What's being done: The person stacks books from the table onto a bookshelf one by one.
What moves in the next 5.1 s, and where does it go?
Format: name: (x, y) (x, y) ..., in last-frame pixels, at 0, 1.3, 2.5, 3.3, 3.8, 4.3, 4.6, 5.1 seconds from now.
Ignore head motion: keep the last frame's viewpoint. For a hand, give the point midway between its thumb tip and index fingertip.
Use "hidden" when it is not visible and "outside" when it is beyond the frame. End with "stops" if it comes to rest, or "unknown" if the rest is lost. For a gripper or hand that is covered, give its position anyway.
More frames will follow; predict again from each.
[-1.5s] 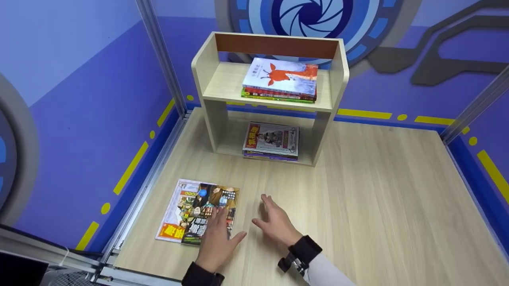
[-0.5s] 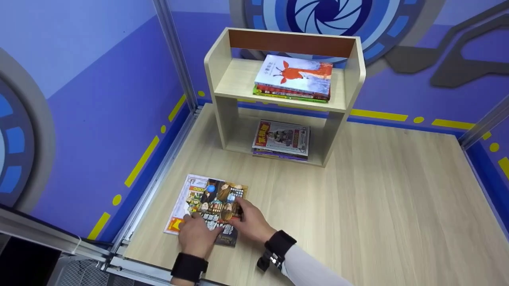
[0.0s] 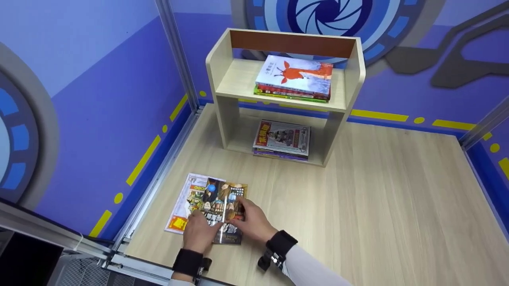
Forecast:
dark illustrated comic book: (222, 211) (274, 201) (291, 174) (294, 111) (296, 78) (295, 75) stops
left hand: (213, 219) (254, 191) (267, 180) (263, 120) (269, 81) (264, 81) (262, 100) (274, 161)
right hand: (237, 210) (301, 191) (321, 185) (328, 126) (329, 89) (323, 96) (314, 119) (299, 168)

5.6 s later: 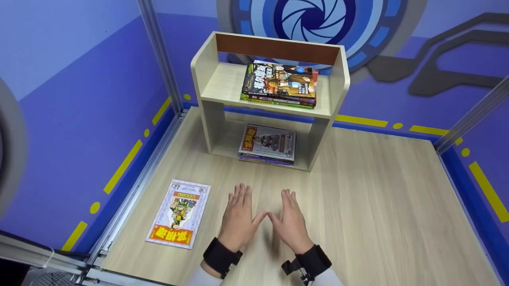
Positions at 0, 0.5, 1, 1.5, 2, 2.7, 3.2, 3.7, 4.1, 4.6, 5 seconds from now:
white book with orange and yellow title: (179, 213) (179, 213) (179, 213) (181, 210) (183, 211) (216, 216) (259, 219) (280, 209) (284, 203) (279, 186) (278, 169)
left hand: (261, 201) (214, 211) (179, 224) (175, 226) (175, 225) (206, 209) (251, 207) (256, 193) (259, 197) (253, 188) (251, 175)
right hand: (279, 204) (253, 206) (226, 206) (226, 207) (228, 210) (252, 198) (283, 202) (308, 204) (312, 203) (310, 195) (309, 184)

